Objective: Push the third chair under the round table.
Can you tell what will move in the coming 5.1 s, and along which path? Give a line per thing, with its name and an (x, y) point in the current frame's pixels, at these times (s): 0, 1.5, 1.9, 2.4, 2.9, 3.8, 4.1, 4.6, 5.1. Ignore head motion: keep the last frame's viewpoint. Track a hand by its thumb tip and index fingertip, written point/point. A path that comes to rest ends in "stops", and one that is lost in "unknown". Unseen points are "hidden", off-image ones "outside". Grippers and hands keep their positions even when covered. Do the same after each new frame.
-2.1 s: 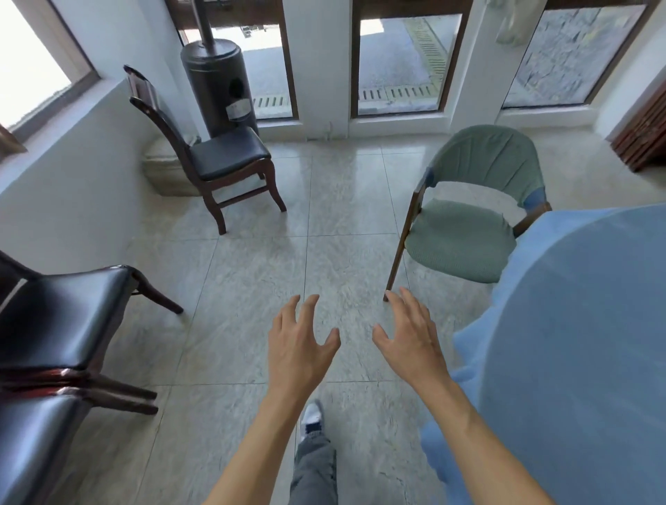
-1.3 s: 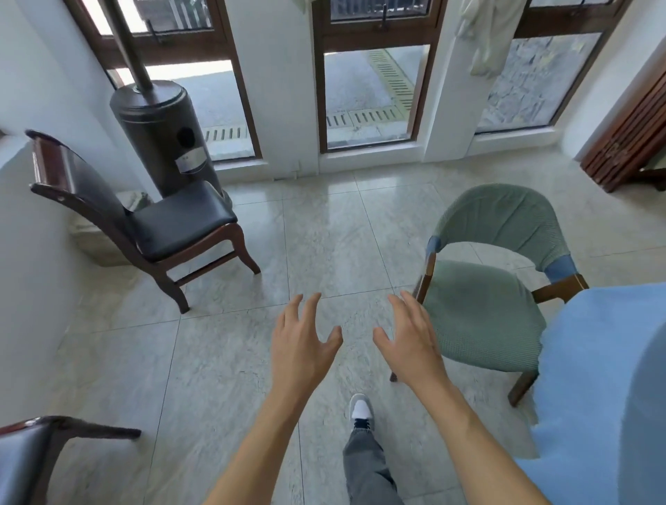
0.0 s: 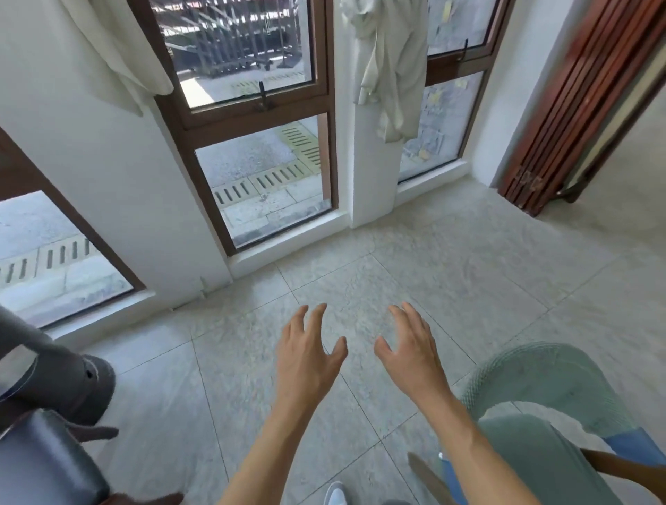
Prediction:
green padded wooden armchair: (541, 437) (541, 437) (541, 437) (541, 437) (531, 457) (526, 449) (533, 453) (540, 504) outside
left hand: (342, 337)/(323, 303) outside outside (627, 387)/(662, 407) (567, 361)/(605, 366) (540, 346)/(571, 356) (531, 349)/(561, 354) (508, 397)/(530, 388) (511, 420)/(526, 405)
right hand: (379, 338)/(391, 307) outside outside (575, 407)/(570, 440) (499, 376)/(478, 383) (485, 368)/(480, 383) (483, 387)/(480, 400) (481, 472)/(483, 493) outside

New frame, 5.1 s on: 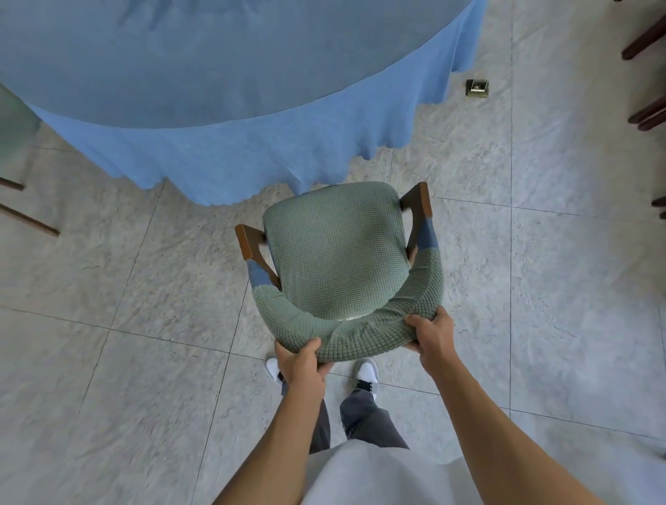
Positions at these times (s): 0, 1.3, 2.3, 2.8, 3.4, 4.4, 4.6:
green padded wooden armchair: (341, 269) (323, 196) (291, 173) (279, 152) (287, 124) (297, 86) (297, 87)
left hand: (322, 342)/(288, 333) (312, 268)/(283, 262) (271, 252)/(240, 247) (271, 223)/(240, 225) (278, 179)/(251, 184) (274, 116)/(251, 125) (274, 116)/(251, 125)
right hand: (406, 321)/(416, 310) (387, 250)/(393, 244) (350, 237)/(356, 230) (347, 202)/(351, 196) (348, 157)/(353, 154) (343, 101)/(344, 101) (343, 101)/(343, 101)

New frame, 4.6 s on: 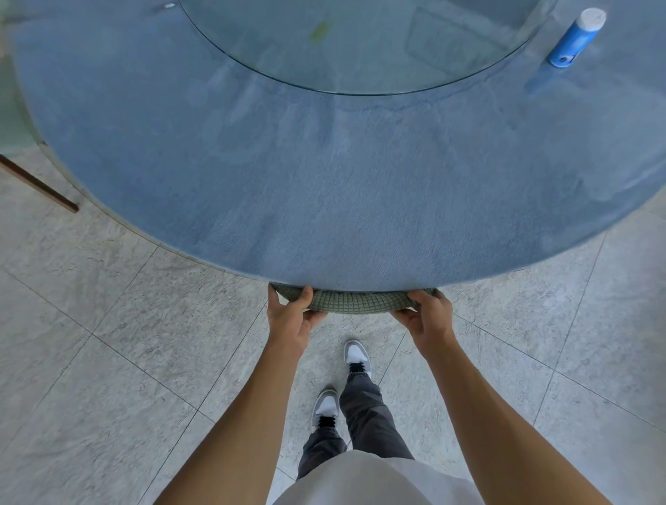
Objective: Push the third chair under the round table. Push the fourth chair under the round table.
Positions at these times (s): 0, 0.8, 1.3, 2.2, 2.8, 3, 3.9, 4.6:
green padded wooden armchair: (354, 301) (353, 271) (353, 271) (353, 271) (353, 271) hidden hidden hidden
left hand: (317, 292)/(287, 276) (297, 283)/(278, 262) (287, 209)/(245, 146) (69, 224)/outside outside outside outside outside
right hand: (408, 298)/(409, 286) (402, 291)/(419, 269) (402, 211)/(433, 157) (152, 184)/(143, 131) outside outside outside outside

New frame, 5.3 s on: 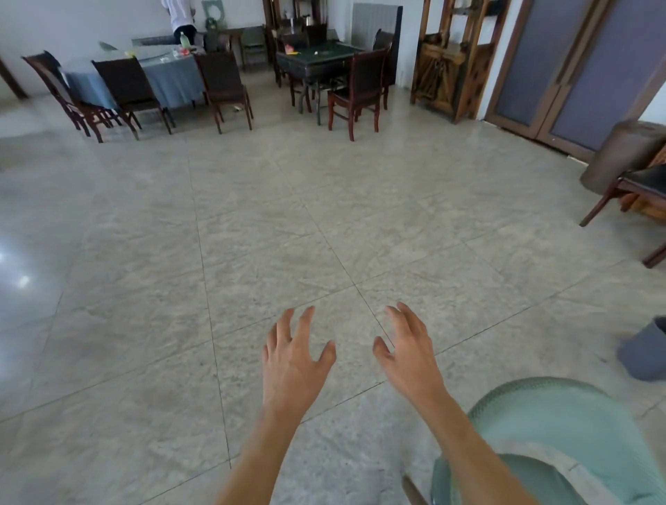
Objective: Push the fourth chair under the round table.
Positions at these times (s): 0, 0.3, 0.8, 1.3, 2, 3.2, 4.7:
green padded wooden armchair: (552, 453) (552, 453) (552, 453) (552, 453) (552, 453) (552, 453) (581, 500)
left hand: (333, 341)/(310, 305) (346, 284)/(331, 254) (386, 216)/(381, 194) (485, 214)/(488, 193) outside (642, 423)/outside (569, 405)/(608, 419)
right hand: (377, 341)/(388, 310) (387, 288)/(400, 264) (420, 229)/(437, 213) (516, 236)/(543, 229) outside (574, 435)/(563, 469) (504, 429)/(491, 457)

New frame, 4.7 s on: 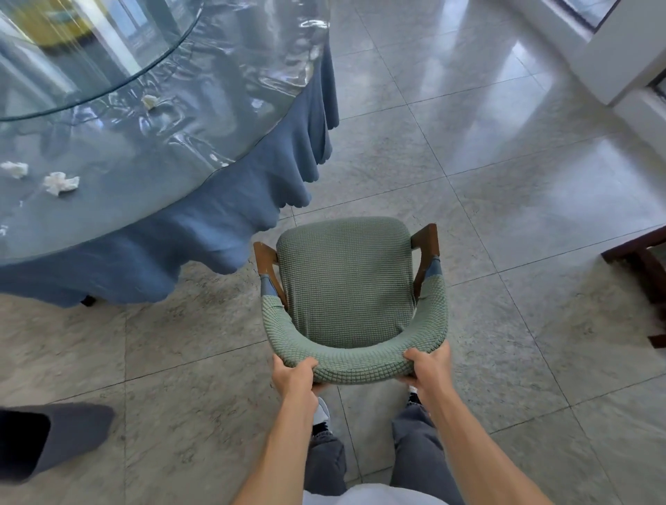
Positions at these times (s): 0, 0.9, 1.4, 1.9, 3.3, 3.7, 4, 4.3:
green padded wooden armchair: (352, 297) (380, 233) (384, 210) (390, 194) (341, 164) (312, 153) (301, 147) (290, 140)
left hand: (319, 366)/(279, 350) (393, 298)/(348, 310) (406, 271)/(367, 285) (416, 251)/(381, 270) (365, 208)/(340, 226) (328, 191)/(308, 206) (308, 178)/(290, 193) (291, 167)/(274, 182)
right hand: (403, 354)/(422, 334) (449, 246)/(451, 233) (450, 216)/(449, 203) (451, 198)/(453, 186) (397, 164)/(393, 159) (363, 150)/(361, 148) (344, 139)/(344, 138) (326, 128)/(326, 126)

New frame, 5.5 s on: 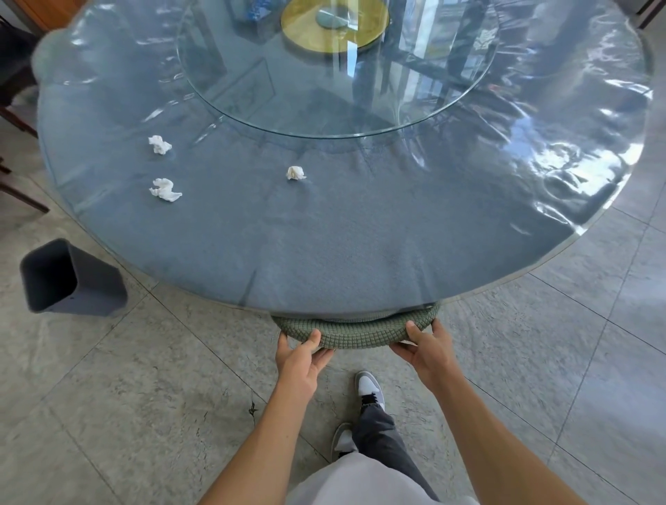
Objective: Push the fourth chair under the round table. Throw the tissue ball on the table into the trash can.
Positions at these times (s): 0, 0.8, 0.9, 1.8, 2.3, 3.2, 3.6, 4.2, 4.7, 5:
green padded wooden armchair: (356, 330) (351, 315) stops
left hand: (323, 336)/(295, 325) (302, 312)/(280, 280) (297, 301)/(271, 267) (203, 234)/(146, 197) (46, 222)/outside (59, 117)/(39, 85) (99, 98)/(94, 72) (150, 136)/(160, 125) (160, 152)/(172, 146) (154, 153)/(163, 150)
right hand: (406, 326)/(412, 314) (398, 300)/(413, 270) (394, 287)/(411, 252) (282, 202)/(286, 153) (132, 197)/(134, 151) (120, 122)/(133, 97) (151, 116)/(171, 99) (161, 175)/(187, 173) (166, 195)/(173, 188) (167, 194)/(167, 188)

